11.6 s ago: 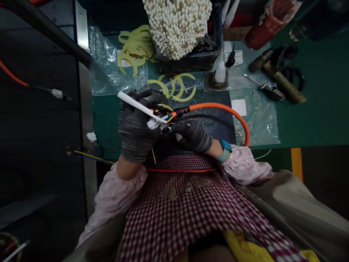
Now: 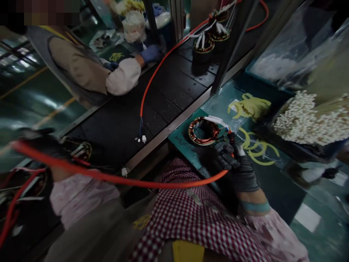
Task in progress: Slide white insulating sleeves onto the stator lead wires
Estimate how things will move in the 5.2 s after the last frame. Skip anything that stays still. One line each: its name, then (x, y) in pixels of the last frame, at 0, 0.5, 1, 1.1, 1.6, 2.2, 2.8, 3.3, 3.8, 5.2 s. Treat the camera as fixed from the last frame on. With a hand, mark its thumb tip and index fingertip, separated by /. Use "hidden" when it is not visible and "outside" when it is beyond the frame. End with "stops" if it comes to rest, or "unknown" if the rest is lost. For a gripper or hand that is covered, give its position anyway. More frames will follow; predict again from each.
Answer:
copper-wound stator with orange cable and white sleeves: (203, 131) (204, 132) (202, 131) (202, 132) (213, 138) (211, 138) (222, 148) (220, 136) (219, 138) (224, 138)
right hand: (235, 138)/(229, 154) (234, 140)/(226, 152) (227, 143)/(229, 145) (226, 146)/(226, 145) (240, 154)/(239, 143) (240, 152)/(240, 142) (235, 159)/(239, 156) (243, 148)/(229, 143) (219, 151)/(220, 142) (247, 139)/(240, 135)

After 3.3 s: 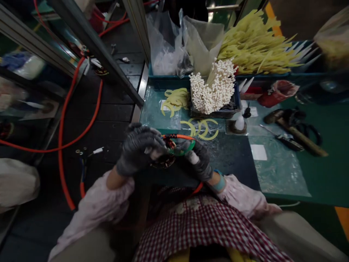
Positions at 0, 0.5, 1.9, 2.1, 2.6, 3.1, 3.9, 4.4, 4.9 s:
copper-wound stator with orange cable and white sleeves: (162, 153) (164, 153) (165, 153) (167, 154) (159, 155) (162, 152) (165, 162) (166, 162) (176, 161)
yellow crescent insulation strip: hidden hidden (186, 137) (188, 143) (172, 153) (157, 160) (172, 145) hidden hidden
left hand: (165, 141)/(162, 145) (186, 120)/(183, 121) (166, 146)/(173, 143) (170, 152)/(178, 150) (155, 145)/(147, 125) (162, 143)/(161, 140) (164, 184)/(155, 148) (169, 177)/(158, 147) (175, 176)/(166, 147)
right hand: (184, 150)/(177, 148) (173, 165)/(167, 157) (182, 140)/(178, 137) (187, 141)/(182, 141) (171, 154)/(164, 153) (160, 165)/(155, 162) (164, 175)/(157, 177) (174, 165)/(167, 154) (183, 172)/(178, 160)

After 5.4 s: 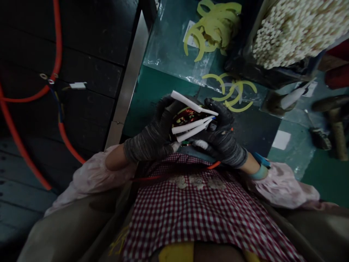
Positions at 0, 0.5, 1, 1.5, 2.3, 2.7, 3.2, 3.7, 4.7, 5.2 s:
copper-wound stator with orange cable and white sleeves: (190, 125) (190, 129) (203, 123) (206, 123) (184, 104) (184, 105) (182, 105) (186, 106) (186, 105) (188, 104)
yellow crescent insulation strip: hidden (186, 110) (199, 106) (202, 107) hidden hidden hidden hidden hidden hidden
thin white tie cord: hidden hidden hidden hidden hidden hidden hidden hidden (241, 139) (204, 135)
left hand: (183, 146)/(185, 102) (197, 146)/(179, 106) (203, 134)/(202, 100) (201, 135)/(202, 101) (181, 114)/(180, 83) (183, 125)/(204, 114) (184, 117)/(191, 112) (189, 117)/(192, 113) (191, 123)/(188, 118) (189, 125)/(191, 116)
right hand: (194, 141)/(189, 132) (193, 136)/(207, 109) (206, 135)/(202, 124) (205, 135)/(205, 117) (195, 104)/(189, 109) (194, 119)/(192, 113) (242, 99)/(248, 81) (291, 62)/(290, 58) (238, 133)/(232, 142) (230, 152)/(204, 150)

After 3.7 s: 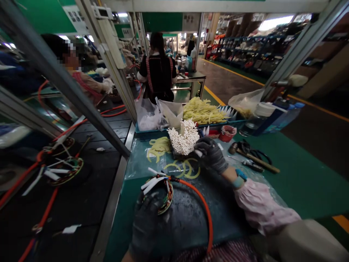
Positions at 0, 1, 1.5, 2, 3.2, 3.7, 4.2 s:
thin white tie cord: hidden (196, 201) (174, 212) (173, 211) (167, 205) hidden hidden
left hand: (163, 202)/(164, 198) (170, 206)/(165, 203) (169, 209)/(167, 200) (170, 210)/(168, 201) (168, 208)/(169, 201) (168, 208)/(168, 203) (149, 212)/(155, 210)
right hand: (195, 149)/(194, 148) (191, 198)/(195, 206) (190, 216)/(182, 228) (180, 225)/(180, 225) (168, 211)/(169, 213) (154, 195)/(153, 199) (157, 188)/(149, 186)

